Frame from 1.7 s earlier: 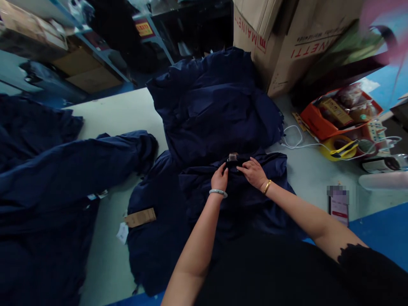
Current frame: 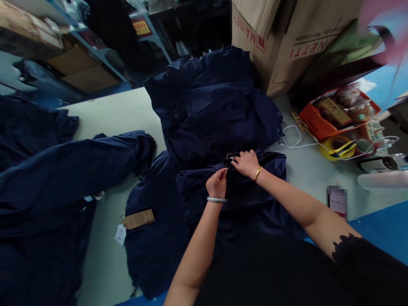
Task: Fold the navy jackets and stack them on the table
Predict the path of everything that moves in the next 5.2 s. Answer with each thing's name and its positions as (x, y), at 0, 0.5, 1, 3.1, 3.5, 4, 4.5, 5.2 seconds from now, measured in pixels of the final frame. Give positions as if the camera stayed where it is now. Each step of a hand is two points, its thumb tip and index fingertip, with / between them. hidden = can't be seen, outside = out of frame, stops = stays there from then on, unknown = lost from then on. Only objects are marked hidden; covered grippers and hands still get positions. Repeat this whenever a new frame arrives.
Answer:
navy jacket: (233, 193) (233, 193) (235, 191) (212, 123) (214, 117) (218, 117) stops
navy jacket with hang tags: (155, 229) (155, 229) (155, 229) (155, 229) (155, 229) (155, 229) (155, 229) (139, 252)
left hand: (225, 170)/(227, 168) (221, 165)/(222, 165) (216, 185)/(203, 162) (154, 93)/(152, 70) (185, 84)/(171, 66) (186, 93)/(177, 84) (193, 186)/(178, 179) (164, 248)/(165, 233)
right hand: (231, 161)/(235, 160) (234, 158)/(233, 159) (263, 167)/(261, 149) (247, 51)/(244, 50) (226, 70)/(228, 50) (224, 76)/(228, 66) (229, 164)/(223, 153) (211, 206)/(202, 199)

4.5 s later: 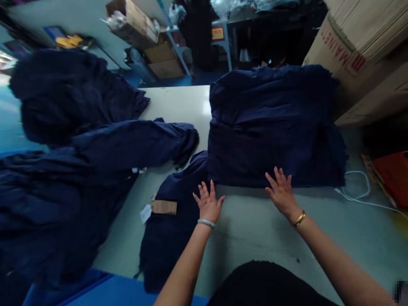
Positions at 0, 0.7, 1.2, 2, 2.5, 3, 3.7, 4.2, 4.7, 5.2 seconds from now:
navy jacket with hang tags: (171, 223) (153, 244) (160, 250) (250, 245) (269, 258) (277, 270) (274, 265) (278, 279) (274, 275) (270, 254)
left hand: (222, 196)/(210, 183) (175, 245)/(181, 230) (171, 271)/(181, 255) (239, 259)/(256, 252) (243, 229)/(239, 211) (233, 241)/(238, 233) (235, 262)/(248, 245) (241, 268)/(258, 251) (234, 234)/(237, 213) (225, 240)/(222, 227)
right hand: (267, 188)/(264, 174) (234, 225)/(227, 214) (205, 233)/(195, 210) (302, 263)/(303, 241) (293, 225)/(296, 209) (310, 239)/(303, 230) (316, 266)/(304, 250) (291, 251)/(282, 258) (309, 269)/(302, 281) (305, 242)/(303, 230)

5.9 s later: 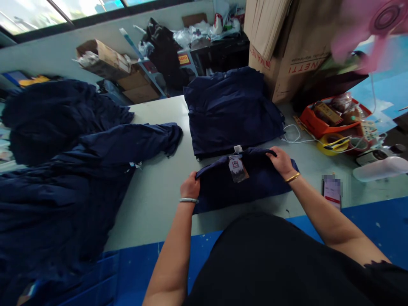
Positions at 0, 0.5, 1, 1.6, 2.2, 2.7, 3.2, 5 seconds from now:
navy jacket with hang tags: (242, 180) (240, 162) (238, 163) (243, 181) (239, 179) (238, 179) (236, 178) (251, 177)
left hand: (198, 177)/(198, 176) (177, 170)/(180, 165) unknown
right hand: (267, 153)/(268, 154) (289, 135)/(289, 135) outside (259, 145)/(258, 132) (263, 181)/(259, 174) (280, 167)/(279, 165) (270, 166)/(270, 162) (257, 204)/(250, 196)

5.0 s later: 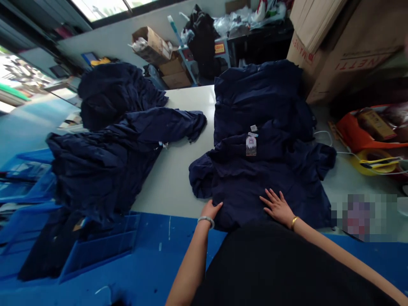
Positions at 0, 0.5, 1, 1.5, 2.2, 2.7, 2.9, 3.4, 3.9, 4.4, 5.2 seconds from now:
navy jacket with hang tags: (265, 177) (259, 180) (258, 179) (259, 176) (257, 180) (258, 185) (262, 183) (258, 183) (255, 185) (255, 181) (255, 181)
left hand: (222, 203)/(218, 203) (202, 172)/(209, 170) (179, 165)/(184, 162) (232, 180)/(234, 172) (219, 174)/(217, 171) (215, 188)/(215, 183) (216, 190)/(215, 185) (222, 164)/(224, 161) (220, 161)/(219, 162) (234, 176)/(232, 165) (237, 186)/(234, 174)
right hand: (266, 206)/(261, 196) (265, 205)/(261, 198) (265, 205)/(260, 197) (267, 199)/(264, 194) (280, 178)/(287, 172) (282, 198)/(283, 196) (288, 196)/(290, 194) (280, 185)/(278, 178) (283, 177)/(281, 176) (272, 183)/(272, 174) (264, 188)/(266, 177)

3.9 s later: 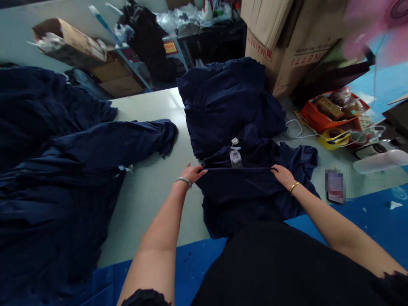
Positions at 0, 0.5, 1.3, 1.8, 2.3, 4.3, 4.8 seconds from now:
navy jacket with hang tags: (249, 185) (248, 181) (248, 181) (249, 175) (255, 174) (246, 178) (245, 179)
left hand: (206, 171)/(204, 172) (226, 182)/(219, 171) (231, 192)/(224, 180) (247, 190)/(241, 178) (248, 192)/(242, 180) (214, 191)/(213, 190) (214, 184)/(209, 183)
right hand: (271, 169)/(269, 169) (263, 178)/(261, 169) (257, 185)/(255, 174) (307, 162)/(310, 159) (324, 144)/(320, 141) (280, 180)/(273, 174) (291, 179)/(284, 176)

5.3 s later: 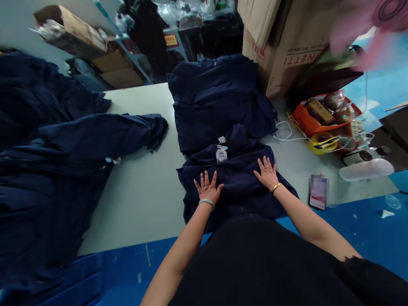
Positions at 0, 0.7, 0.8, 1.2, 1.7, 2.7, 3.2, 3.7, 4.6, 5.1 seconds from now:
left hand: (222, 185)/(216, 173) (221, 193)/(215, 182) (221, 193)/(215, 182) (220, 193)/(215, 182) (219, 193)/(215, 183) (218, 195)/(214, 184) (210, 149)/(210, 151) (223, 155)/(222, 154) (221, 153)/(221, 147) (221, 153)/(219, 147)
right hand: (256, 172)/(258, 160) (257, 181)/(261, 169) (258, 181)/(261, 170) (250, 169)/(250, 166) (229, 149)/(227, 144) (237, 156)/(227, 150) (237, 157)/(228, 152) (241, 162)/(230, 156) (231, 159)/(229, 150) (230, 155)/(230, 150)

